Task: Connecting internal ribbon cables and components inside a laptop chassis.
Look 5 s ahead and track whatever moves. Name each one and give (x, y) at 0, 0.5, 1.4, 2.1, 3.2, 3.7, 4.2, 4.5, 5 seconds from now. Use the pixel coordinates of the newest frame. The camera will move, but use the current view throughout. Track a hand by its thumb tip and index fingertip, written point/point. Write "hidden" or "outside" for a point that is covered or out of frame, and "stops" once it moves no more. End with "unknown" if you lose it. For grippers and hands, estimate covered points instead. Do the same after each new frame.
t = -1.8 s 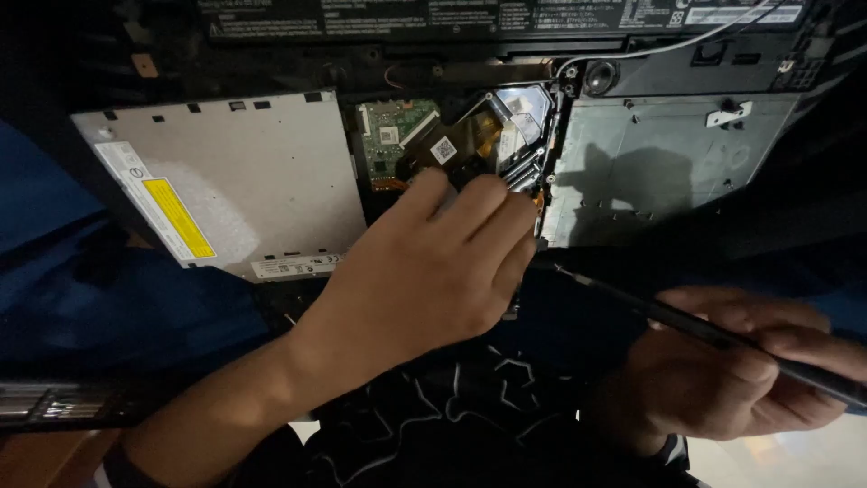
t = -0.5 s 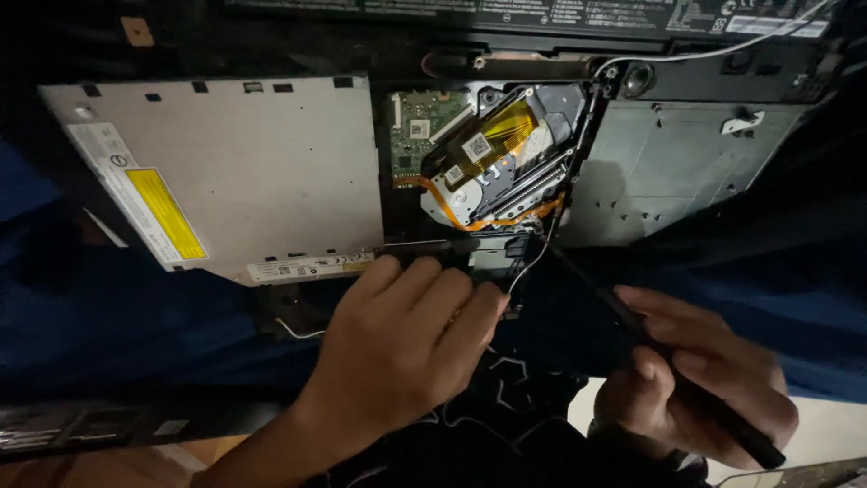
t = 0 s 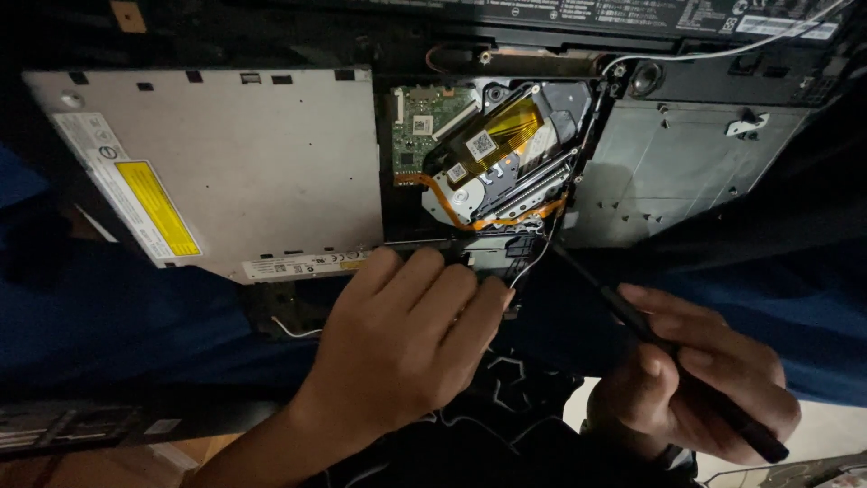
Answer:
black precision screwdriver: (671, 352) (666, 347) (671, 355) (673, 359) (700, 368) (701, 370) (702, 375) (696, 381) (693, 381)
left hand: (497, 285)/(490, 284) (496, 280)/(492, 279) (523, 244)/(530, 234) (524, 237)/(532, 229) (531, 251)/(527, 252) (533, 252)/(530, 259) (539, 251)/(527, 262) (542, 251)/(529, 268) (543, 247)/(532, 267)
right hand: (655, 355)/(717, 368) (654, 353)/(711, 360) (655, 359)/(713, 367) (659, 359)/(718, 369) (681, 383)/(755, 369) (696, 383)/(756, 373) (694, 391)/(753, 380) (683, 388)/(742, 387) (651, 412)/(724, 383)

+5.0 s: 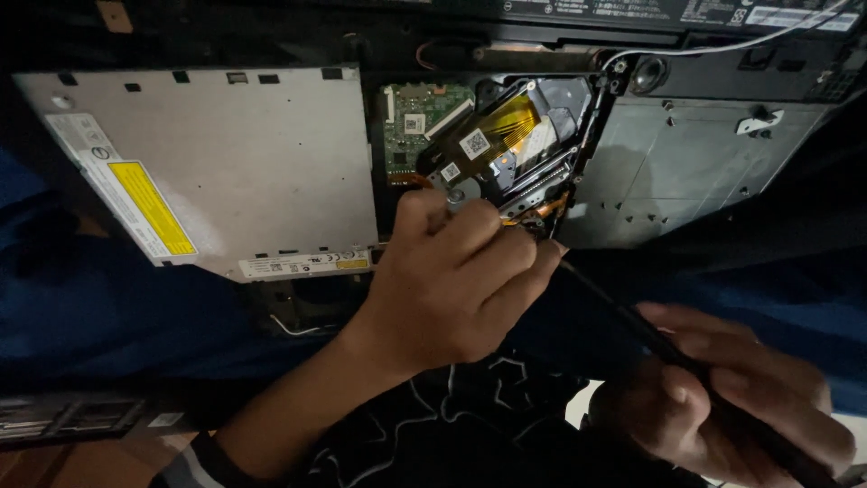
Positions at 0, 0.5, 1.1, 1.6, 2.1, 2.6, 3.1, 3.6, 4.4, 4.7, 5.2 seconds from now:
black precision screwdriver: (699, 375) (697, 377) (702, 377) (704, 371) (693, 362) (692, 359) (679, 363) (650, 359) (638, 366) stops
left hand: (551, 240)/(540, 259) (554, 243)/(550, 248) (556, 239)/(538, 259) (537, 227)/(537, 229) (529, 230)/(527, 239) (534, 234)/(528, 236) (530, 237)/(536, 232) (516, 233)/(531, 234) (519, 233)/(529, 223) stops
right hand: (656, 407)/(730, 376) (677, 397)/(739, 378) (671, 402)/(757, 377) (668, 393)/(752, 374) (682, 359)/(746, 368) (670, 355)/(738, 365) (633, 364)/(725, 350) (666, 417)/(690, 372) (629, 402)/(677, 389) (626, 392)/(674, 402) (651, 413)/(679, 419)

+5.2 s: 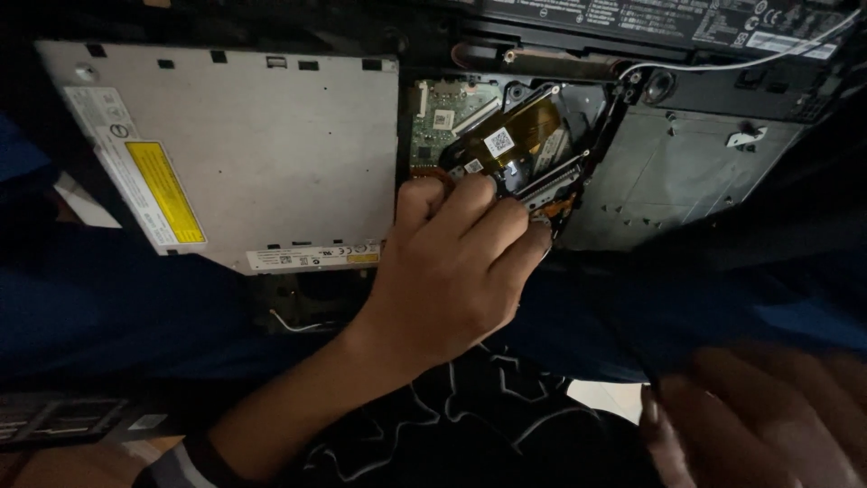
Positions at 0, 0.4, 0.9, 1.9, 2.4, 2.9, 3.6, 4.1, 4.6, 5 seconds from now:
black precision screwdriver: (639, 361) (634, 342) (630, 327) (633, 330) (620, 309) (587, 309) (567, 308) (577, 317) (787, 327) outside
left hand: (532, 222)/(541, 224) (532, 224)/(537, 225) (540, 227)/(549, 216) (533, 230)/(557, 198) (552, 240)/(577, 232) (555, 199)/(522, 11) (549, 193)/outside (548, 190)/outside (548, 192)/outside (549, 273)/(569, 221)
right hand: (650, 409)/(676, 415) (651, 400)/(668, 382) (636, 404)/(654, 367) (625, 376)/(665, 362) (674, 384)/(653, 346) (637, 397)/(606, 335) (587, 359)/(604, 333) (586, 358)/(609, 385) (772, 340)/(834, 334) outside

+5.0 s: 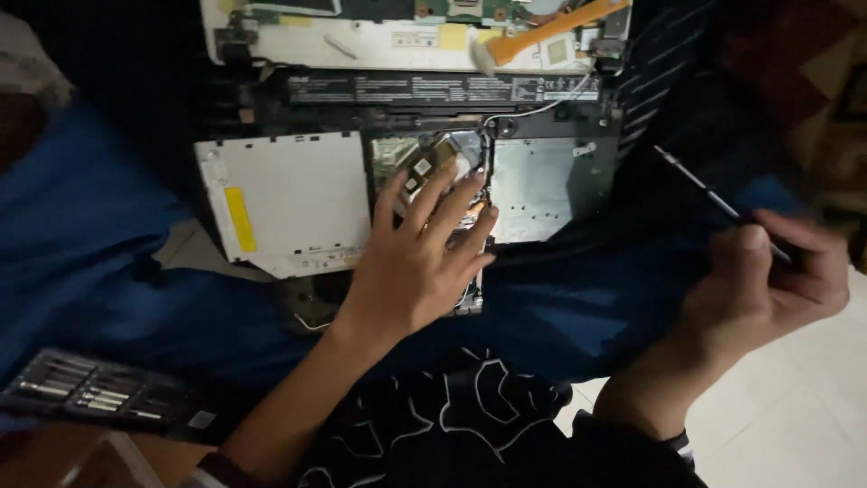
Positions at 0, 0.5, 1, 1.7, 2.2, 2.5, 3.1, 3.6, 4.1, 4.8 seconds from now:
black precision screwdriver: (729, 210) (717, 220) (692, 243) (727, 229) (721, 224) (718, 223) (710, 227) (699, 230) (695, 214) (688, 201)
black screwdriver bit case: (129, 397) (129, 397) (129, 397) (129, 397) (129, 397) (129, 397) (132, 398) (135, 399) outside outside
left hand: (489, 254)/(489, 210) (497, 268)/(482, 219) (484, 188)/(494, 172) (430, 186)/(381, 121) (433, 202)/(434, 173) (462, 220)/(458, 196) (246, 300)/(165, 279) (242, 376)/(128, 420) (131, 369)/outside outside
right hand: (757, 238)/(763, 228) (744, 235)/(759, 236) (692, 245)/(718, 249) (754, 257)/(770, 254) (750, 251)/(756, 250) (749, 252)/(747, 252) (736, 255)/(751, 254) (722, 244)/(734, 246) (715, 228)/(732, 228) (700, 214)/(723, 210)

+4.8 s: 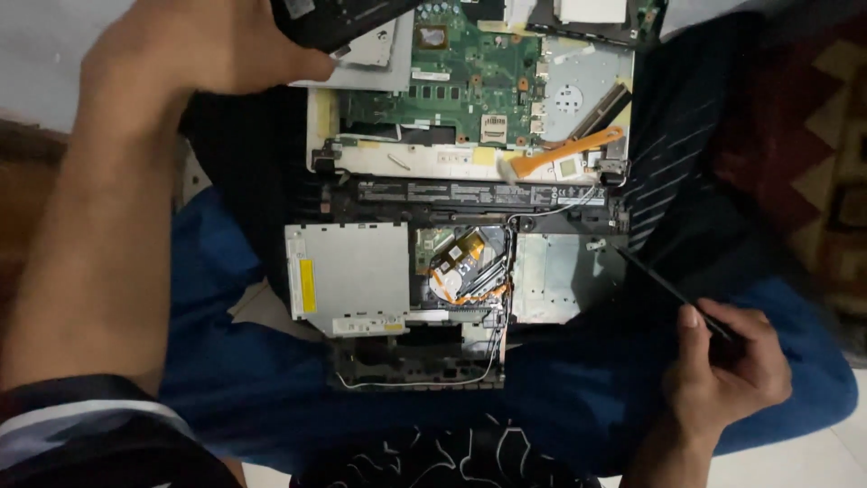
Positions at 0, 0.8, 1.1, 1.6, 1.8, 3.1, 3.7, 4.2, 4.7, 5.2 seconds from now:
black precision screwdriver: (680, 296) (675, 294) (683, 296) (704, 296) (737, 298) (697, 314) (727, 326) (706, 316) stops
black screwdriver bit case: (345, 16) (438, 45) (443, 37) (439, 90) (439, 90) hidden hidden hidden hidden hidden
left hand: (311, 71)/(287, 4) (382, 84)/(438, 7) (390, 87)/outside (399, 105)/outside (432, 296)/(427, 258) (544, 277)/(551, 257) (444, 266)/(440, 236) (454, 305)/(450, 276) (480, 336)/(468, 280) (509, 324)/(495, 259)
right hand: (692, 308)/(712, 306) (687, 307)/(709, 304) (691, 304)/(711, 303) (715, 316)/(734, 306) (747, 318)/(777, 304) (699, 321)/(712, 311) (752, 327)/(768, 316) (778, 321)/(755, 312) (775, 320)/(742, 316) (760, 314)/(738, 315)

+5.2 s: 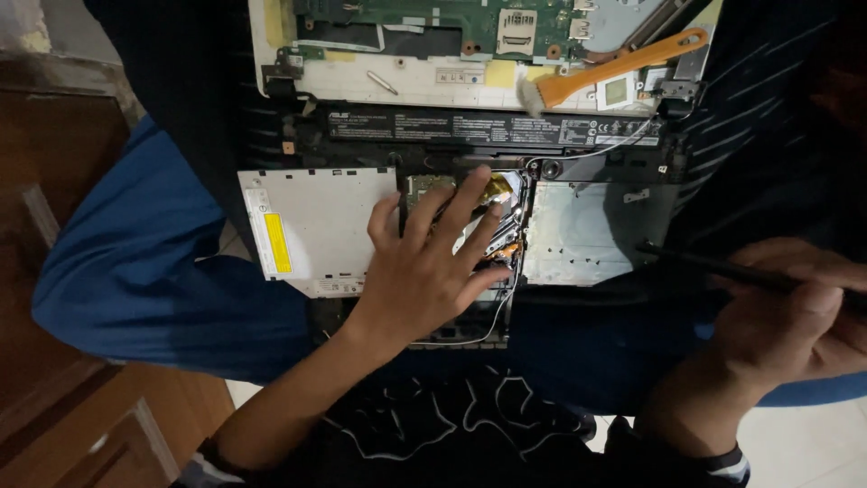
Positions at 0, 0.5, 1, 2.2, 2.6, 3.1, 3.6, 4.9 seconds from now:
black precision screwdriver: (752, 274) (756, 273) (764, 276) (677, 282) (671, 282) (727, 295) (744, 313) (750, 355)
left hand: (512, 269)/(497, 198) (514, 278)/(502, 197) (503, 284)/(479, 227) (549, 258)/(547, 246) (538, 248)/(535, 239) (547, 272)/(555, 247) (590, 287)/(587, 283) (593, 327)/(593, 310)
right hand: (824, 275)/(790, 272) (829, 285)/(796, 269) (832, 283)/(811, 277) (659, 285)/(677, 277) (656, 286)/(674, 279) (752, 309)/(767, 289) (793, 323)/(790, 308) (802, 381)/(799, 358)

